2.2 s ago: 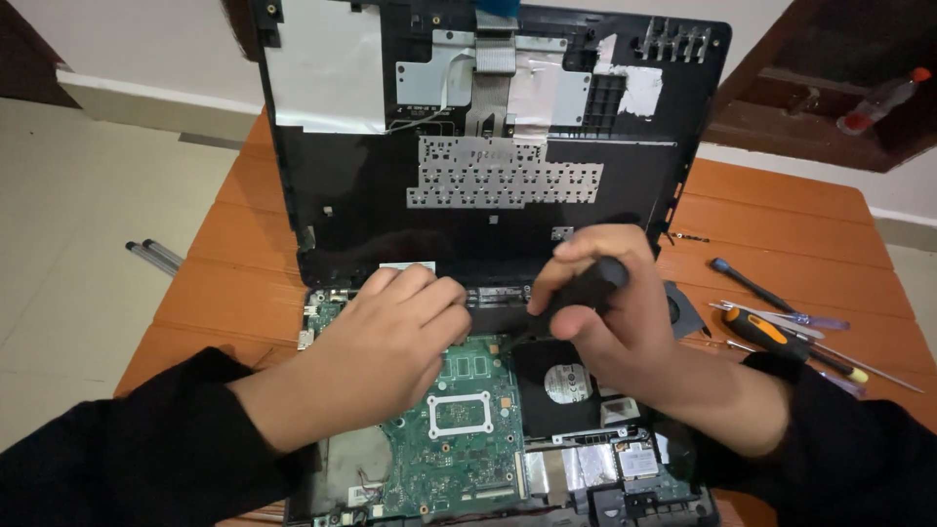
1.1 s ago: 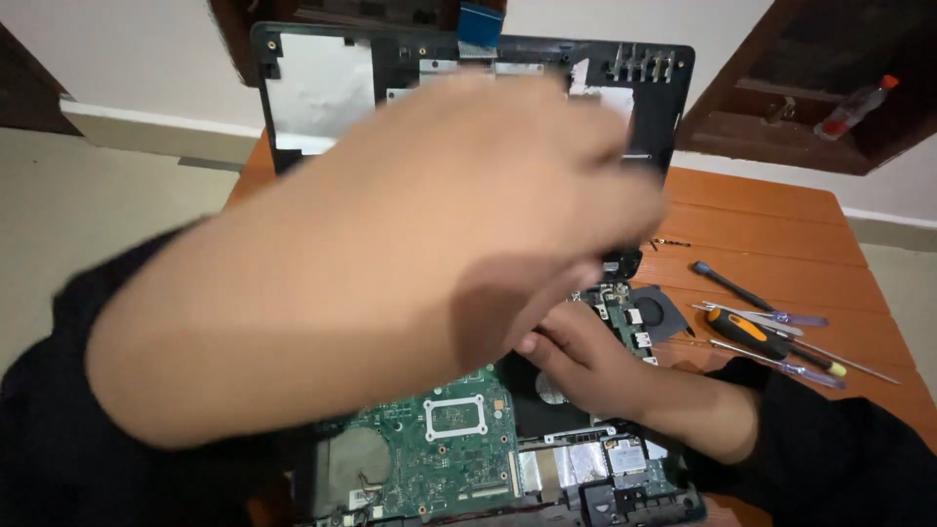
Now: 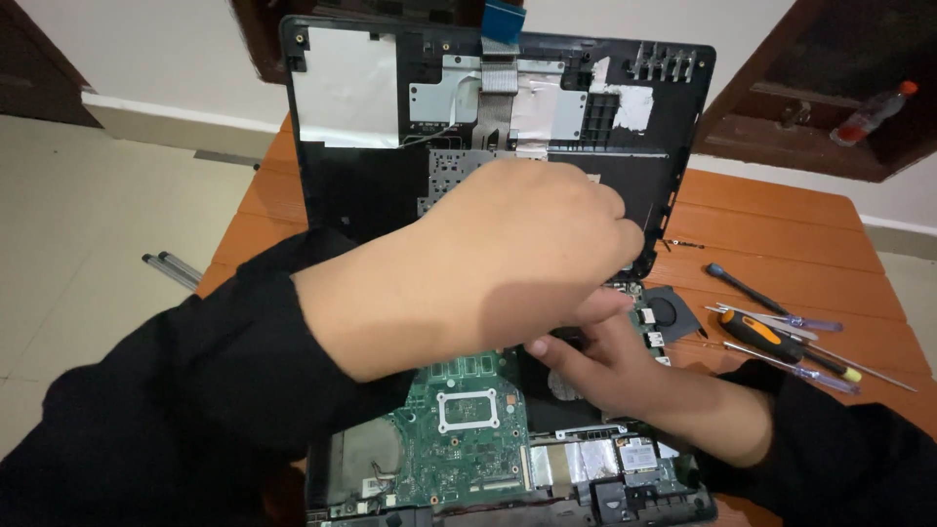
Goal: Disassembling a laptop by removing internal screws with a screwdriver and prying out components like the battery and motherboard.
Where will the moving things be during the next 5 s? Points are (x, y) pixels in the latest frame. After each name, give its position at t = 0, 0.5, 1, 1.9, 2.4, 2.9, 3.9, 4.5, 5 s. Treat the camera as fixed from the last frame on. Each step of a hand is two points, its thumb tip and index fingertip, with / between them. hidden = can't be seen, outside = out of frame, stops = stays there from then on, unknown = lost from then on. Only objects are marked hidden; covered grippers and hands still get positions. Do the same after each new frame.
left hand: (621, 305)/(574, 269) (513, 280)/(525, 293) (555, 303)/(552, 289) (556, 312)/(541, 302) (588, 292)/(530, 279) (555, 295)/(522, 295) (637, 316)/(530, 297) (619, 325)/(566, 303) (609, 303)/(537, 307)
right hand: (539, 341)/(517, 322) (539, 338)/(518, 291) (539, 348)/(565, 370) (541, 337)/(504, 310) (537, 336)/(525, 323) (539, 349)/(527, 336) (559, 353)/(558, 367) (552, 344)/(567, 374) (546, 342)/(570, 376)

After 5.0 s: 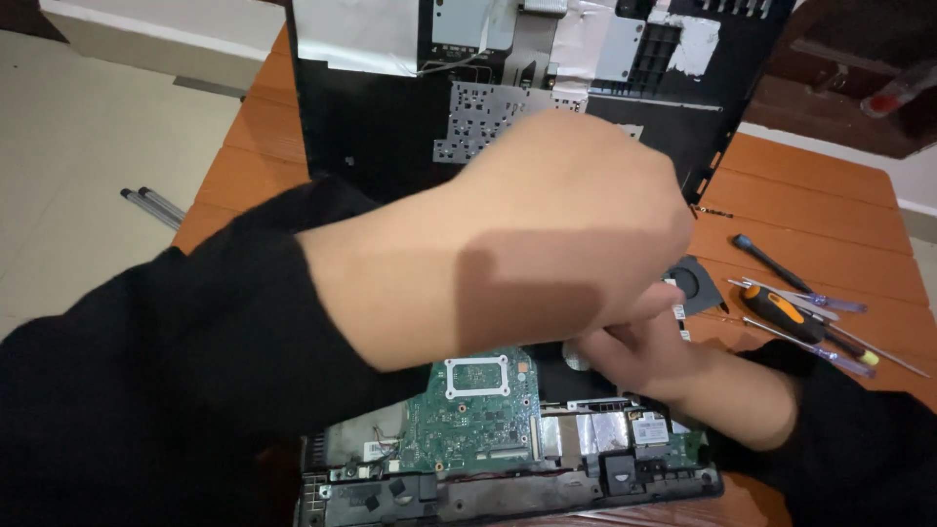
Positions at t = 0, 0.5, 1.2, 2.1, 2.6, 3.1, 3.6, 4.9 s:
black-handled screwdriver: hidden (540, 325) hidden (592, 279) (556, 273) (563, 263) (573, 288) (591, 285)
left hand: (653, 276)/(570, 276) (553, 241)/(526, 257) (513, 236)/(511, 230) (626, 299)/(643, 262) (597, 257)/(580, 240) (618, 279)/(615, 258) (603, 320)/(581, 278) (515, 459)/(470, 425)
right hand: (570, 313)/(592, 350) (564, 321)/(537, 296) (549, 320)/(520, 322) (542, 315)/(528, 286) (561, 314)/(541, 268) (562, 303)/(575, 319) (540, 334)/(534, 303) (557, 313)/(547, 285)

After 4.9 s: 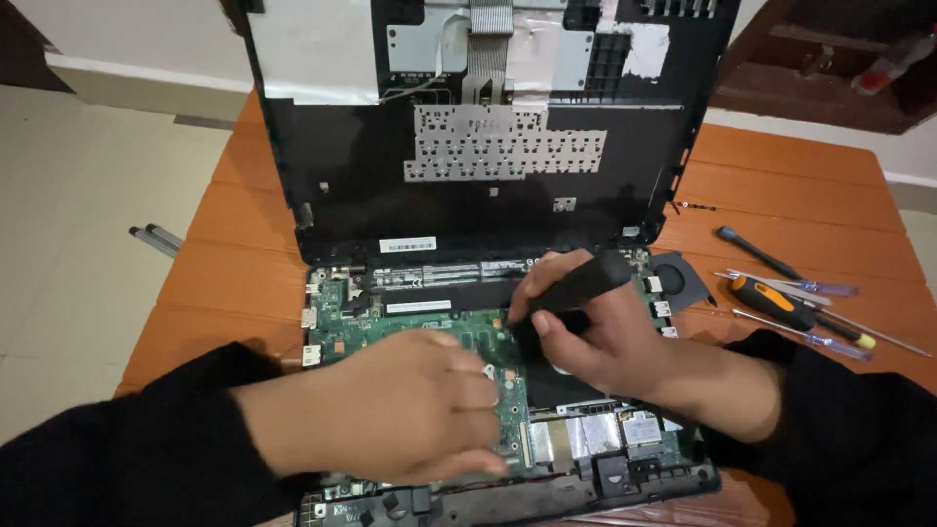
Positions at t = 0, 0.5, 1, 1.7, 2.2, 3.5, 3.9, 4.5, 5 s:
black-handled screwdriver: (571, 290) (585, 282) (582, 306) (572, 308) (578, 306) (659, 430) (710, 411) (723, 413) (711, 378)
left hand: (507, 467)/(465, 436) (478, 375)/(472, 333) (457, 326)/(469, 323) (467, 339)/(468, 330) (454, 357)/(477, 364) (489, 395)/(494, 385) (484, 391)/(506, 378) (477, 394)/(500, 382) (476, 395)/(498, 381)
right hand: (539, 319)/(529, 293) (565, 303)/(538, 284) (562, 333)/(535, 314) (555, 340)/(527, 327) (554, 334)/(529, 319) (608, 441)/(623, 411) (679, 426)/(685, 397) (700, 423)/(687, 389) (682, 398)/(694, 365)

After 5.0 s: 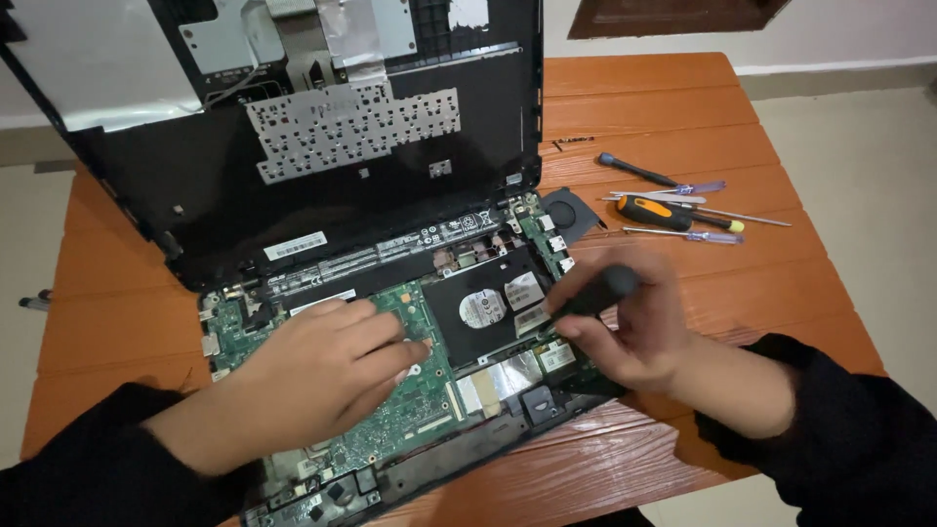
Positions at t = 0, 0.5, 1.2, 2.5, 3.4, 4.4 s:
black-handled screwdriver: (586, 302) (590, 297) (607, 311) (663, 231) (641, 239) (666, 236)
right hand: (565, 326)/(571, 293) (616, 315)/(640, 261) (673, 323)/(641, 305) (650, 234)/(679, 206) (630, 246)/(670, 201) (651, 233)/(683, 175)

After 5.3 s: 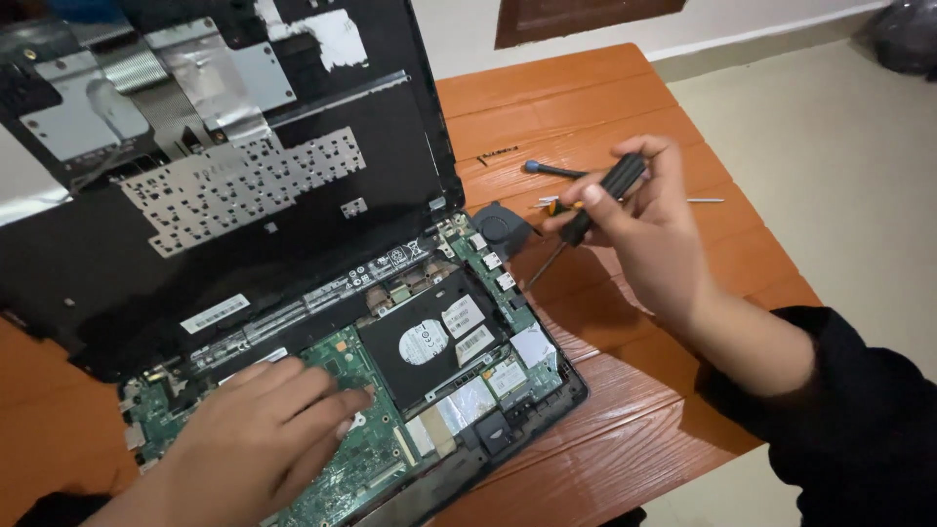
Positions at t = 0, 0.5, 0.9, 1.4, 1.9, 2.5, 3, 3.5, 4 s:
black-handled screwdriver: (590, 212) (587, 210) (574, 225) (494, 415) (389, 440) (394, 441) (394, 431) (392, 431) (394, 440)
left hand: (340, 425)/(368, 403) (340, 422)/(367, 404) (340, 426)/(368, 402) (337, 434)/(350, 404) (321, 418)/(333, 399) (277, 362)/(267, 358) (270, 359)/(277, 368) (275, 369)/(289, 380) (291, 378)/(294, 369)
right hand: (590, 189)/(616, 164) (593, 188)/(622, 165) (561, 229)/(589, 182) (451, 418)/(440, 386) (381, 465)/(365, 456) (395, 439)/(364, 443) (394, 427)/(366, 435) (396, 419)/(363, 434) (400, 420)/(365, 437)

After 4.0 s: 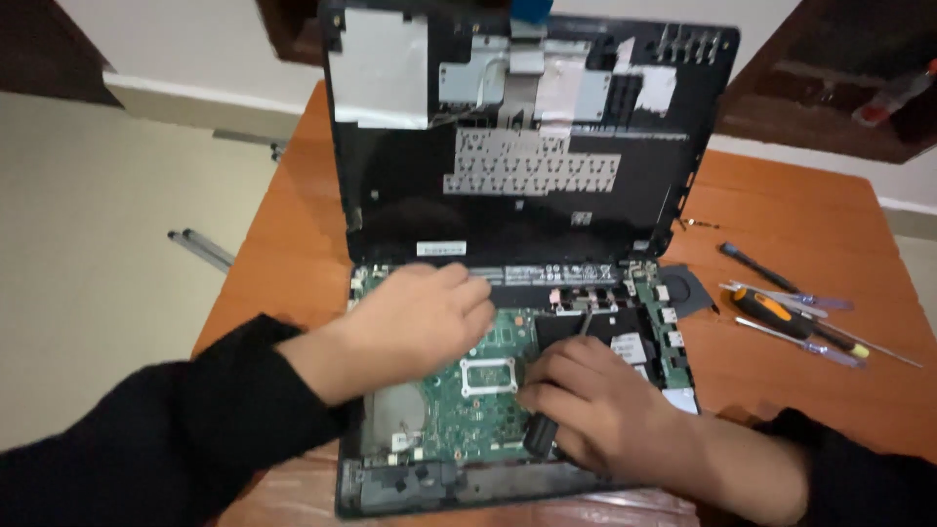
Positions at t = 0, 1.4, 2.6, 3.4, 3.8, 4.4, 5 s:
black-handled screwdriver: (549, 417) (560, 476) (544, 383) (539, 377) (540, 393) (565, 452) (566, 460)
left hand: (465, 327)/(471, 320) (438, 338)/(452, 351) (475, 370)/(513, 359) (491, 418)/(522, 382) (491, 424)/(520, 392) (500, 415)/(515, 395) outside/(518, 447)
right hand: (562, 403)/(523, 402) (556, 516)/(533, 476) (568, 386)/(534, 353) (559, 379)/(537, 348) (584, 384)/(547, 371) (581, 460)/(574, 424) (581, 458)/(589, 446)

